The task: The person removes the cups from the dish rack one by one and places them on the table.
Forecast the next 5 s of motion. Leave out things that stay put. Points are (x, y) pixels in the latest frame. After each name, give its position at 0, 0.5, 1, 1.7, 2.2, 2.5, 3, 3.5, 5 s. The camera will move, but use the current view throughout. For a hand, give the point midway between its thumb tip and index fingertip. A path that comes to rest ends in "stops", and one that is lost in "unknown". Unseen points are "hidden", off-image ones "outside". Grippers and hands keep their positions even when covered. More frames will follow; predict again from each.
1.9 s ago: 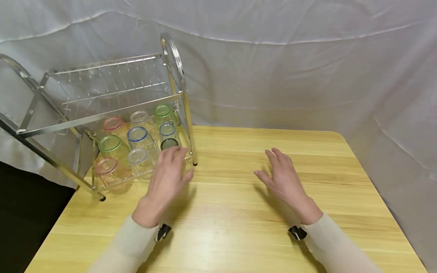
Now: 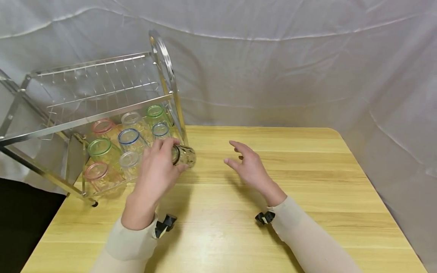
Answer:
smoky gray glass cup: (184, 156) (216, 157) (224, 161) (234, 151) (237, 135) (236, 138) (234, 137) stops
left hand: (184, 154) (213, 157) (221, 162) (201, 161) (187, 162) stops
right hand: (228, 150) (233, 150) (232, 154) (242, 145) (238, 129) (235, 132) (231, 131) stops

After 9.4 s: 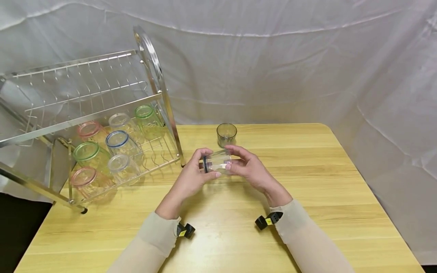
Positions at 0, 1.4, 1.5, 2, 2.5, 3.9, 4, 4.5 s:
pale blue glass cup: (218, 162) (256, 137) (256, 136) (253, 135) stops
left hand: (218, 163) (183, 164) (183, 165) (184, 167) (184, 168) (182, 163) (177, 158) (154, 124)
right hand: (227, 157) (258, 130) (257, 129) (251, 129) stops

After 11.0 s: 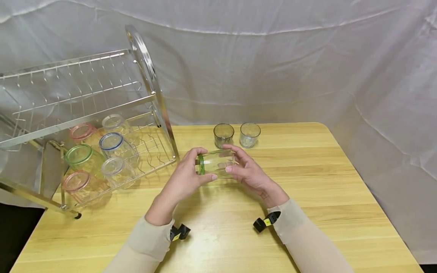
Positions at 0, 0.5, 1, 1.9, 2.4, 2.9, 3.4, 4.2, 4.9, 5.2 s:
green glass cup: (217, 164) (218, 164) (236, 160) (275, 141) (275, 133) stops
left hand: (213, 164) (212, 164) (193, 162) (180, 166) unknown
right hand: (225, 157) (227, 157) (244, 152) (275, 132) (273, 127) stops

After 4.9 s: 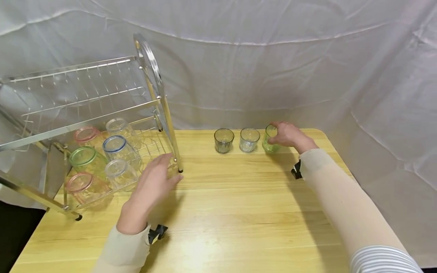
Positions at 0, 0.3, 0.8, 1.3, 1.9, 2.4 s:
clear glass cup: (122, 174) (122, 174) (122, 174) (125, 171) (131, 165) hidden
left hand: (176, 164) (148, 158) (133, 162) stops

